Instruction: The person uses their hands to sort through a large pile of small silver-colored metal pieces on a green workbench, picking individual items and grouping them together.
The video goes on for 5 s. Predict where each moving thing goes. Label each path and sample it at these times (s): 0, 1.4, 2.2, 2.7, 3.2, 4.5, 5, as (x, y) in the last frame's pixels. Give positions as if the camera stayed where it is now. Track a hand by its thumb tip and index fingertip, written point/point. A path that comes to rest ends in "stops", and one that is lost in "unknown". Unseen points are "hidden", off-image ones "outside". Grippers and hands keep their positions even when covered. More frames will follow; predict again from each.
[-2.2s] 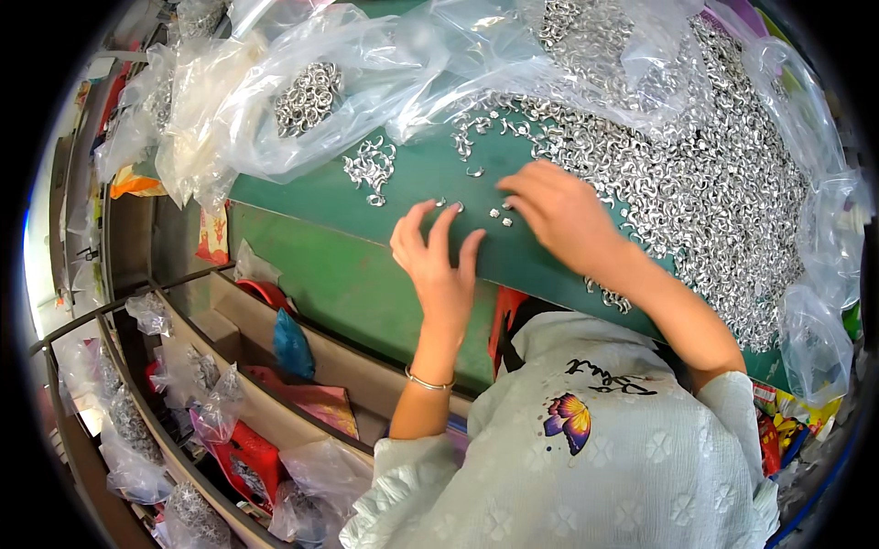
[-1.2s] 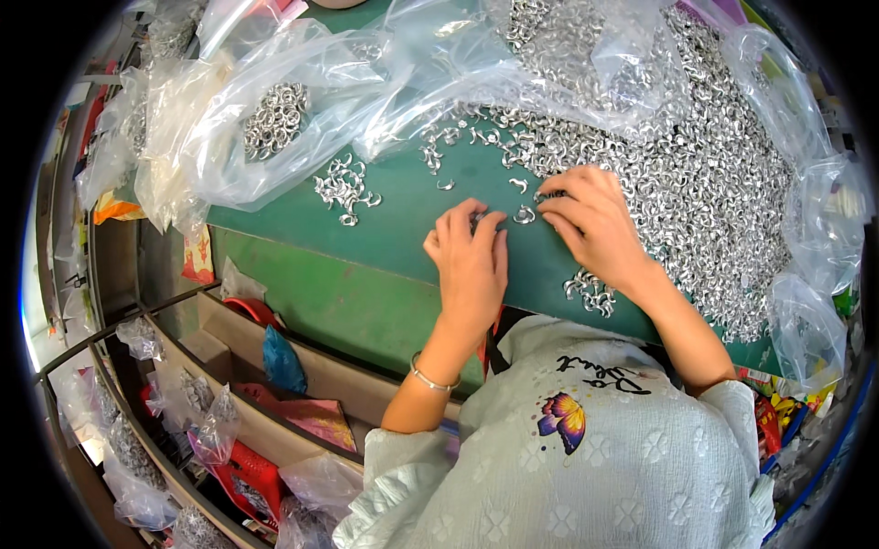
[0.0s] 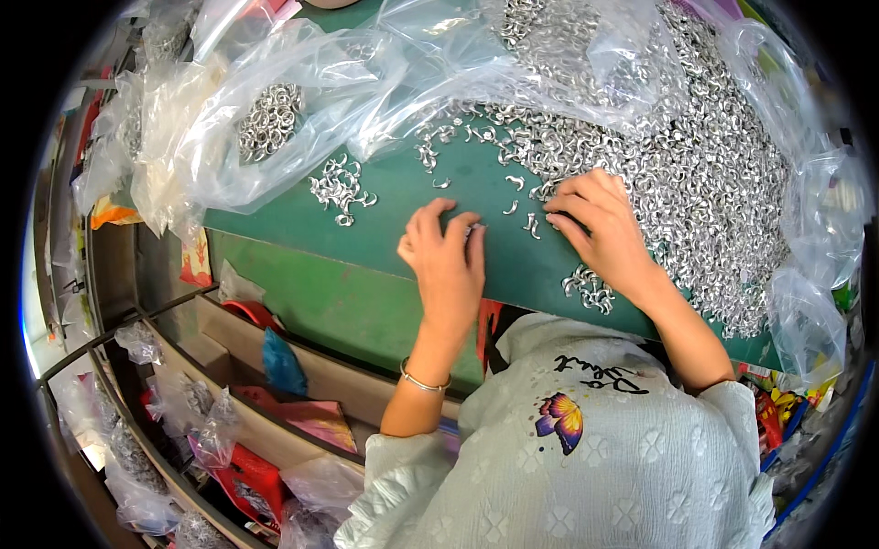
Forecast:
left hand: (476, 232)/(471, 214) (508, 254)/(500, 230) (494, 257)/(495, 236) (500, 264)/(498, 245) (459, 233)/(458, 210) (501, 263)/(502, 241) (504, 261)/(503, 246)
right hand: (548, 227)/(548, 216) (535, 234)/(531, 226) (664, 299)/(671, 290) (571, 215)/(568, 181) (552, 230)/(545, 195) (544, 248)/(536, 232) (553, 250)/(548, 233)

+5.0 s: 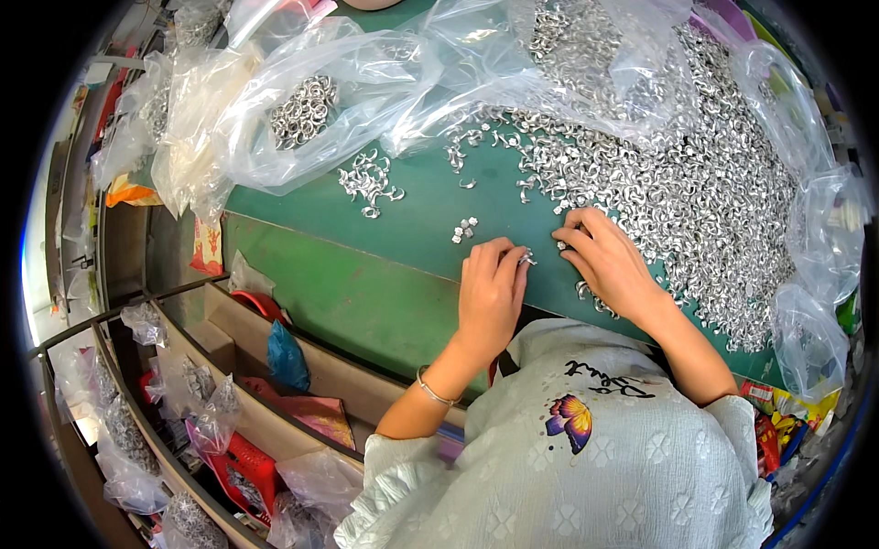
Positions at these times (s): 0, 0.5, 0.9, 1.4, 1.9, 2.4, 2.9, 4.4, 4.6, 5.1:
small tangled cluster of silver hooks: (527, 258) (489, 258) (431, 246) (436, 218) stops
bunch of small silver studs: (464, 229) (464, 229) (464, 229) (464, 229) (464, 229) (464, 229) (560, 234) hidden hidden hidden
left hand: (521, 264)/(520, 249) (486, 264)/(481, 250) (430, 253)/(423, 242) (441, 226)/(430, 212) (508, 260)/(505, 234) (535, 265)/(520, 229) (556, 253)/(547, 223) (504, 237)/(501, 219) (513, 229)/(511, 209) (518, 204)/(519, 191)
right hand: (568, 256)/(564, 238) (550, 257)/(545, 236) (475, 270)/(451, 235) (554, 273)/(544, 230) (551, 258)/(547, 237) (565, 235)/(561, 209) (574, 235)/(569, 216) (543, 194)/(539, 177) (557, 203)/(556, 194) (551, 206)/(550, 190)

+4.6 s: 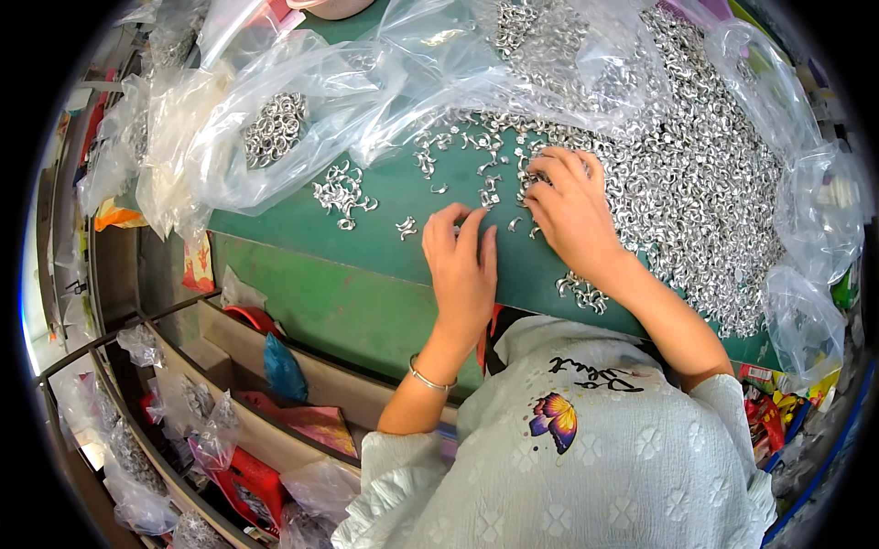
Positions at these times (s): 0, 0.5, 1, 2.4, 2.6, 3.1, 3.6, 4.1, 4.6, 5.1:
left hand: (489, 231)/(485, 210) (493, 205)/(493, 192) (474, 245)/(471, 230) (501, 250)/(497, 241) (496, 247)/(493, 242) (439, 204)/(441, 176) (480, 239)/(473, 215) (461, 187)/(471, 170) (466, 229)/(468, 215) (453, 230)/(462, 213)
right hand: (533, 201)/(532, 191) (527, 204)/(525, 188) (498, 241)/(500, 232) (517, 215)/(504, 197) (558, 199)/(554, 184) (503, 178)/(490, 140) (517, 189)/(513, 173) (513, 247)/(507, 237) (524, 192)/(514, 174) (494, 212)/(495, 207)

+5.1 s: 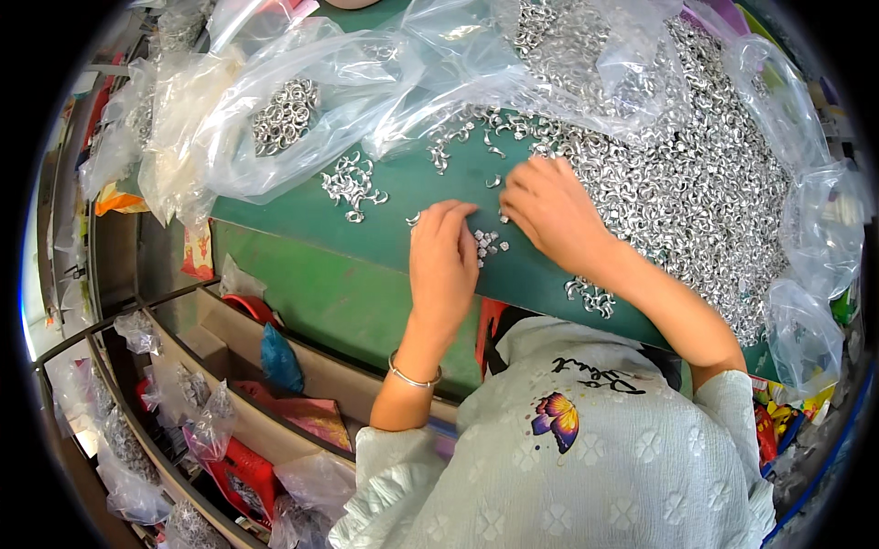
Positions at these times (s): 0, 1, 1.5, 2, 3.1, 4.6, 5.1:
left hand: (464, 226)/(474, 209) (505, 247)/(506, 231) (508, 247)/(507, 230) (508, 245)/(505, 228) (514, 249)/(511, 221) (501, 249)/(508, 240) (501, 248)/(508, 240)
right hand: (506, 210)/(507, 205) (547, 150)/(545, 138) (538, 179)/(540, 167) (557, 173)/(559, 163) (537, 224)/(535, 203) (580, 165)/(583, 143) (476, 136)/(463, 103)

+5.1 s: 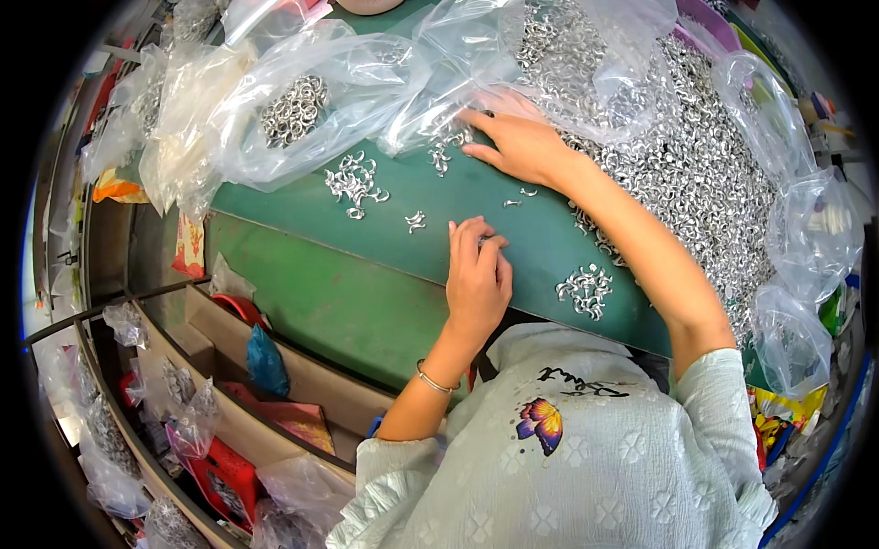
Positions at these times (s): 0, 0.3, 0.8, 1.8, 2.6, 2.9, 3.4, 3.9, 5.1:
left hand: (495, 252)/(502, 244) (498, 256)/(503, 244) (494, 247)/(488, 220) (503, 247)/(503, 240) (499, 248)/(504, 240) (500, 248)/(502, 236) (498, 249)/(502, 237) (498, 249)/(503, 240) (501, 232)/(503, 204)
right hand: (474, 145)/(464, 113) (541, 170)/(529, 155) (486, 160)/(482, 145) (493, 176)/(475, 153) (511, 193)/(493, 173) (481, 207)/(452, 197) (487, 215)/(454, 194) (576, 171)/(571, 152) (529, 199)/(520, 173)

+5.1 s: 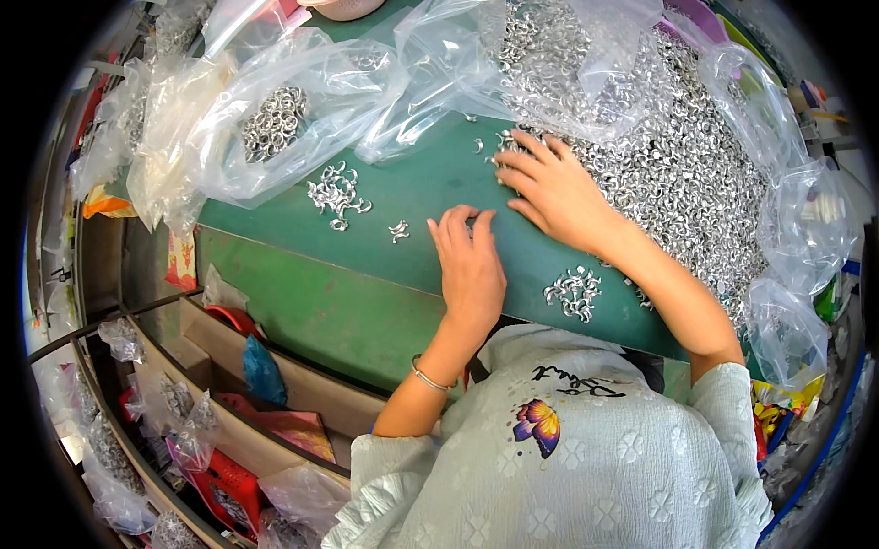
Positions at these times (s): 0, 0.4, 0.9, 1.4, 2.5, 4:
left hand: (486, 236)/(487, 208) (488, 245)/(477, 209) (482, 247)/(478, 216) (483, 242)/(484, 221) (484, 241)/(482, 223) (514, 202)/(516, 186)
right hand: (513, 202)/(503, 175) (549, 182)/(543, 166) (505, 154)/(507, 140) (529, 167)/(524, 135) (573, 155)/(576, 140) (603, 204)/(606, 196)

